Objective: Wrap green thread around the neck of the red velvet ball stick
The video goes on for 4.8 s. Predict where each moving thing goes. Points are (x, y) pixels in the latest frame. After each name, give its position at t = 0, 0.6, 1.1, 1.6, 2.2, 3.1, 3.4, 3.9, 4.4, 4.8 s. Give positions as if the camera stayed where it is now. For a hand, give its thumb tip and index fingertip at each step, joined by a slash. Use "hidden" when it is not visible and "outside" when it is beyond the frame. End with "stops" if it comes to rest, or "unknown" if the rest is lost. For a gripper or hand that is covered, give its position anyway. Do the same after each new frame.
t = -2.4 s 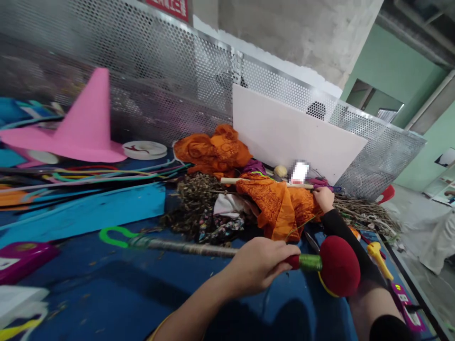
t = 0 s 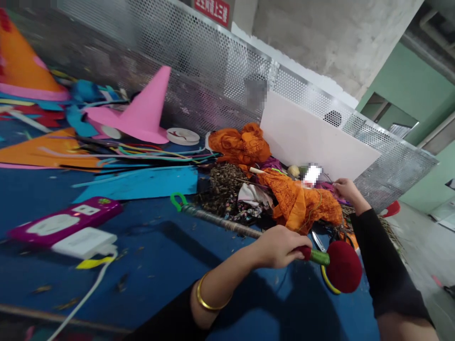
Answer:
stick with red velvet ball: (255, 234) (253, 232) (253, 231) (256, 240) (256, 239) (242, 226) (248, 222) (247, 235) (251, 244) (254, 241)
spool of green thread: (302, 171) (304, 171) (303, 171) (303, 171) (294, 170) (286, 172) stops
left hand: (302, 258)/(307, 252) (299, 257)/(303, 251) (299, 255)/(301, 254) (298, 272)/(299, 265) (298, 271)/(299, 265) (292, 250)/(296, 248) (309, 224)/(314, 219) (306, 230)/(309, 224) (315, 241)/(314, 240) (308, 242)/(311, 237)
right hand: (334, 185)/(333, 188) (320, 184)/(323, 189) (352, 142)/(349, 147) (302, 174)/(303, 171) (325, 133)/(320, 135) (350, 194)/(350, 190) (337, 224)/(335, 219) (321, 254)/(311, 255) (334, 251)/(326, 272) (315, 259)/(309, 281)

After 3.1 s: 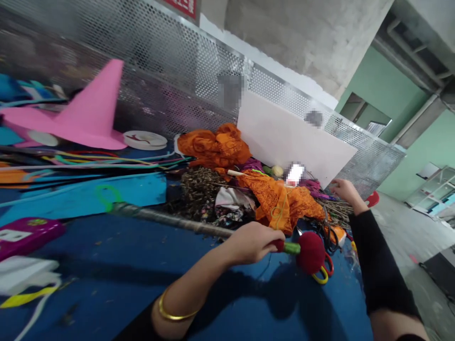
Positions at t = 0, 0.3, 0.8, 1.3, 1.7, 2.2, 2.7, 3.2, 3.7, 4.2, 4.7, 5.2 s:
stick with red velvet ball: (220, 232) (225, 226) (224, 240) (229, 249) (234, 246) (225, 251) (228, 248) (231, 254) (230, 252) (230, 250) (222, 239) (229, 238)
left hand: (275, 249)/(280, 247) (290, 222)/(296, 216) (287, 228)/(291, 221) (297, 237)/(297, 237) (292, 239)/(295, 234) (289, 235)/(289, 233) (286, 242)/(283, 242) (285, 249)/(287, 250) (285, 250)/(286, 244) (286, 248)/(290, 244) (277, 233)/(281, 224) (280, 246)/(284, 238)
right hand: (331, 189)/(331, 186) (320, 219)/(318, 214) (304, 249)/(294, 252) (315, 245)/(309, 265) (298, 255)/(293, 277) (307, 252)/(301, 273) (312, 243)/(304, 255) (312, 237)/(307, 252) (307, 233)/(306, 249) (306, 232)/(302, 247) (332, 224)/(332, 235) (342, 222)/(341, 229)

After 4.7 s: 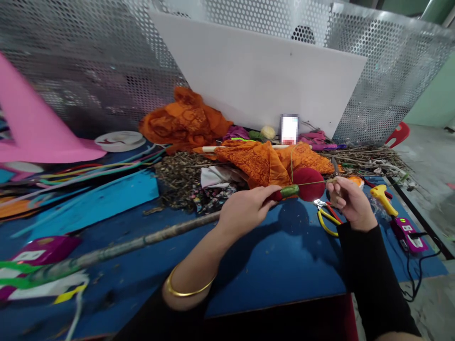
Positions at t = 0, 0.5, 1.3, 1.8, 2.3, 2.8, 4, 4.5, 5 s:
stick with red velvet ball: (206, 220) (206, 220) (244, 205) (189, 245) (222, 230) (226, 231) (216, 238) (235, 231) (211, 246)
left hand: (273, 200)/(278, 189) (274, 215)/(282, 204) (270, 209)/(275, 192) (281, 206)/(287, 194) (289, 205)/(291, 198) (290, 206)/(292, 203) (288, 209)/(293, 205) (290, 212)/(297, 195) (284, 222)/(289, 220)
right hand: (336, 179)/(338, 191) (352, 172)/(351, 180) unknown

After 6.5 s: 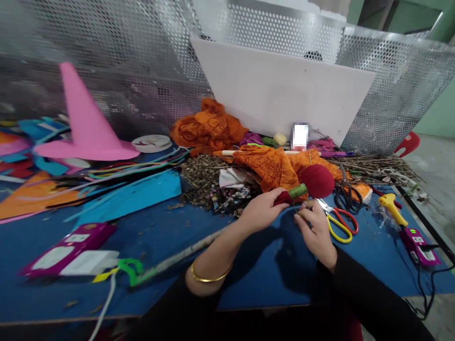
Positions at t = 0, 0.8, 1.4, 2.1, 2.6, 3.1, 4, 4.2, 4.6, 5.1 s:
stick with red velvet ball: (220, 233) (238, 230) (234, 225) (238, 221) (225, 217) (219, 219) (243, 218) (245, 217) (240, 217) (241, 220)
left hand: (288, 205)/(290, 201) (295, 210)/(294, 207) (297, 214)/(294, 210) (300, 213)/(300, 210) (288, 211)/(290, 204) (296, 200)/(299, 195) (306, 207)/(308, 201) (303, 206)/(305, 201) (296, 203)/(297, 198) (299, 209)/(301, 207)
right hand: (295, 217)/(295, 227) (297, 226)/(296, 240) (302, 184)/(300, 197) (306, 186)/(303, 195) (341, 178)/(340, 185) unknown

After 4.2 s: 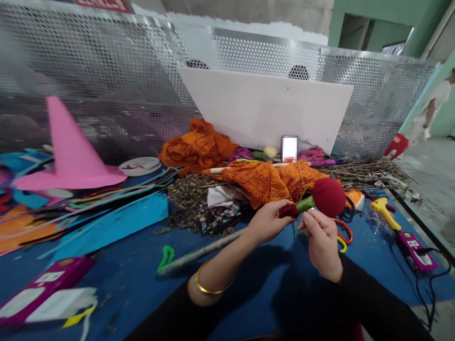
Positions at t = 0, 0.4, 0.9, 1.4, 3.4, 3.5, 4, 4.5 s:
stick with red velvet ball: (233, 237) (229, 236) (230, 240) (231, 237) (207, 240) (208, 238) (227, 236) (236, 236)
left hand: (294, 219)/(297, 214) (287, 216)/(289, 211) (290, 222)/(293, 220) (285, 225)/(289, 220) (278, 225)/(283, 213) (278, 224)/(283, 211) (287, 220)/(292, 209) (293, 217)/(295, 209)
right hand: (304, 214)/(301, 232) (300, 215)/(297, 230) (298, 228)/(297, 241) (299, 208)/(300, 222) unknown

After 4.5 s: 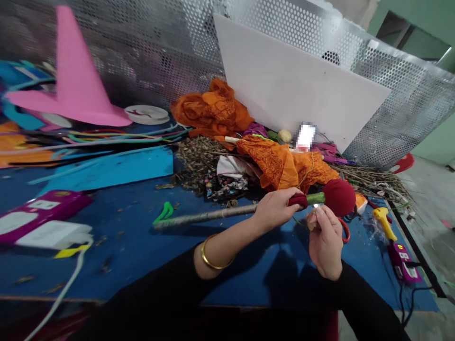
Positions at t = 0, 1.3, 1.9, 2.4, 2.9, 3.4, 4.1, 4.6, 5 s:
stick with red velvet ball: (242, 210) (236, 205) (228, 199) (228, 199) (217, 197) (226, 204) (234, 204) (237, 208) (244, 211)
left hand: (300, 206)/(303, 199) (294, 209)/(297, 204) (289, 201)/(294, 196) (287, 213)/(290, 206) (282, 198)/(285, 191) (296, 198)/(297, 190) (301, 201)/(303, 193) (299, 205)/(303, 198) (298, 206)/(302, 197)
right hand: (318, 207)/(314, 224) (312, 199)/(311, 211) (325, 192)/(321, 203) (336, 185)/(336, 193) (335, 187)/(335, 193) (303, 207)/(300, 192) (295, 205)/(294, 198) (316, 203)/(309, 219) (318, 201)/(314, 216)

